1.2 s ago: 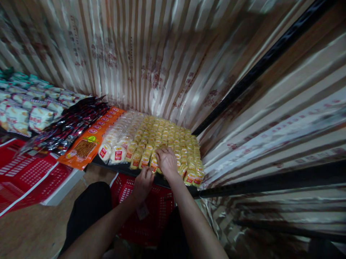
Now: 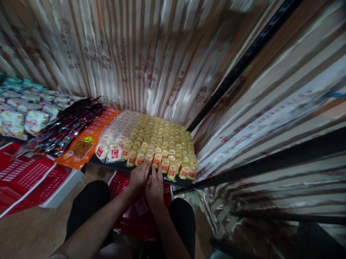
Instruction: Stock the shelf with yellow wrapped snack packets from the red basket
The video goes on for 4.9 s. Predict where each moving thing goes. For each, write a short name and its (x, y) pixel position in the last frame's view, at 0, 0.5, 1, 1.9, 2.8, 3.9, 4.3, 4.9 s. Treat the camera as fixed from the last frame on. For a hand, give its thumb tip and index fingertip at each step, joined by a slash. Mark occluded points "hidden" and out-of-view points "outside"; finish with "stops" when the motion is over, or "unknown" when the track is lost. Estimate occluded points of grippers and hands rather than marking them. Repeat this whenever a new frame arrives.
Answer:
left hand: (147, 167)/(149, 162) (147, 168)/(149, 163) (147, 169)/(152, 163) (149, 171)/(156, 164) (149, 173)/(156, 167) (148, 174)/(153, 168) (148, 177)/(153, 171) (150, 177)/(156, 172)
right hand: (151, 176)/(152, 165) (151, 173)/(153, 162) (152, 174)/(154, 162) (159, 178)/(162, 165) (161, 174)/(166, 163) (159, 174)/(164, 161) (161, 177)/(164, 162) (176, 187)/(176, 174)

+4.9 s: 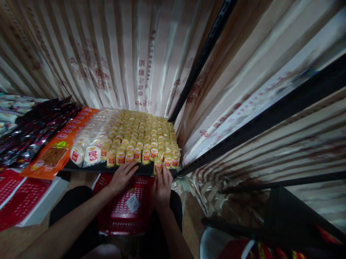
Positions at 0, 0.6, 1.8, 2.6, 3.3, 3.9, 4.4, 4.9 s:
yellow snack packet with red label: (158, 167) (158, 167) (158, 167) (155, 165) (152, 171) (151, 172) (161, 167) (171, 162)
left hand: (132, 173)/(138, 167) (139, 174)/(145, 169) (149, 167)/(155, 160) stops
right hand: (158, 178)/(157, 166) (161, 161)/(158, 153) (164, 156)/(161, 148) (159, 166)/(158, 157) (160, 164)/(155, 154) (157, 166)/(155, 156) (158, 169)/(155, 158) (164, 170)/(167, 160)

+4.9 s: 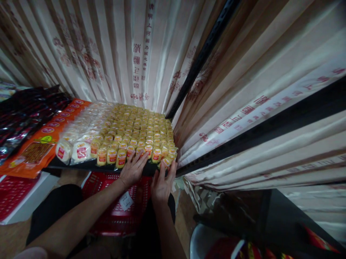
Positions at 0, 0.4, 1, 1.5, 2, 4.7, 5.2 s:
yellow snack packet with red label: (167, 163) (166, 163) (151, 162) (147, 159) (148, 161) (148, 157) (148, 157)
right hand: (158, 171)/(162, 160) (157, 173)/(162, 162) (153, 170)/(160, 158) (149, 163)/(152, 155) (148, 164)/(149, 157) unknown

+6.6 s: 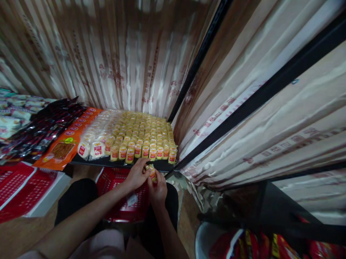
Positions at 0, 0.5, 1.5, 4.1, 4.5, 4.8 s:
yellow snack packet with red label: (152, 173) (164, 163) (166, 157) stops
left hand: (148, 170)/(152, 161) (154, 170)/(160, 163) (161, 165)/(165, 160) (129, 176)/(128, 180) unknown
right hand: (150, 176)/(154, 170) (162, 164)/(168, 161) (164, 163)/(168, 157) unknown

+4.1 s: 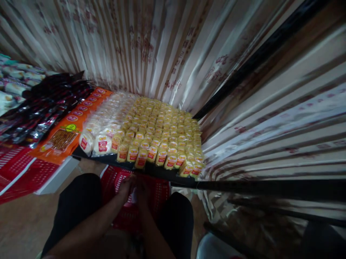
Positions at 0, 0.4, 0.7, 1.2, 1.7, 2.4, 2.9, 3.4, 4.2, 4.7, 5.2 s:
yellow snack packet with red label: hidden (131, 187) (131, 194) (139, 210) (146, 197) (155, 191) (157, 172) (155, 170) (150, 164) (151, 162) (150, 162)

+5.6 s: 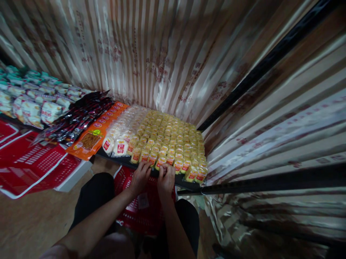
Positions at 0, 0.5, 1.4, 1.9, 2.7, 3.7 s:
left hand: (149, 169)/(153, 165) (148, 169)/(152, 164) (136, 161)/(137, 156) (135, 160)/(136, 155) (135, 161)/(135, 156) (138, 162)/(137, 155)

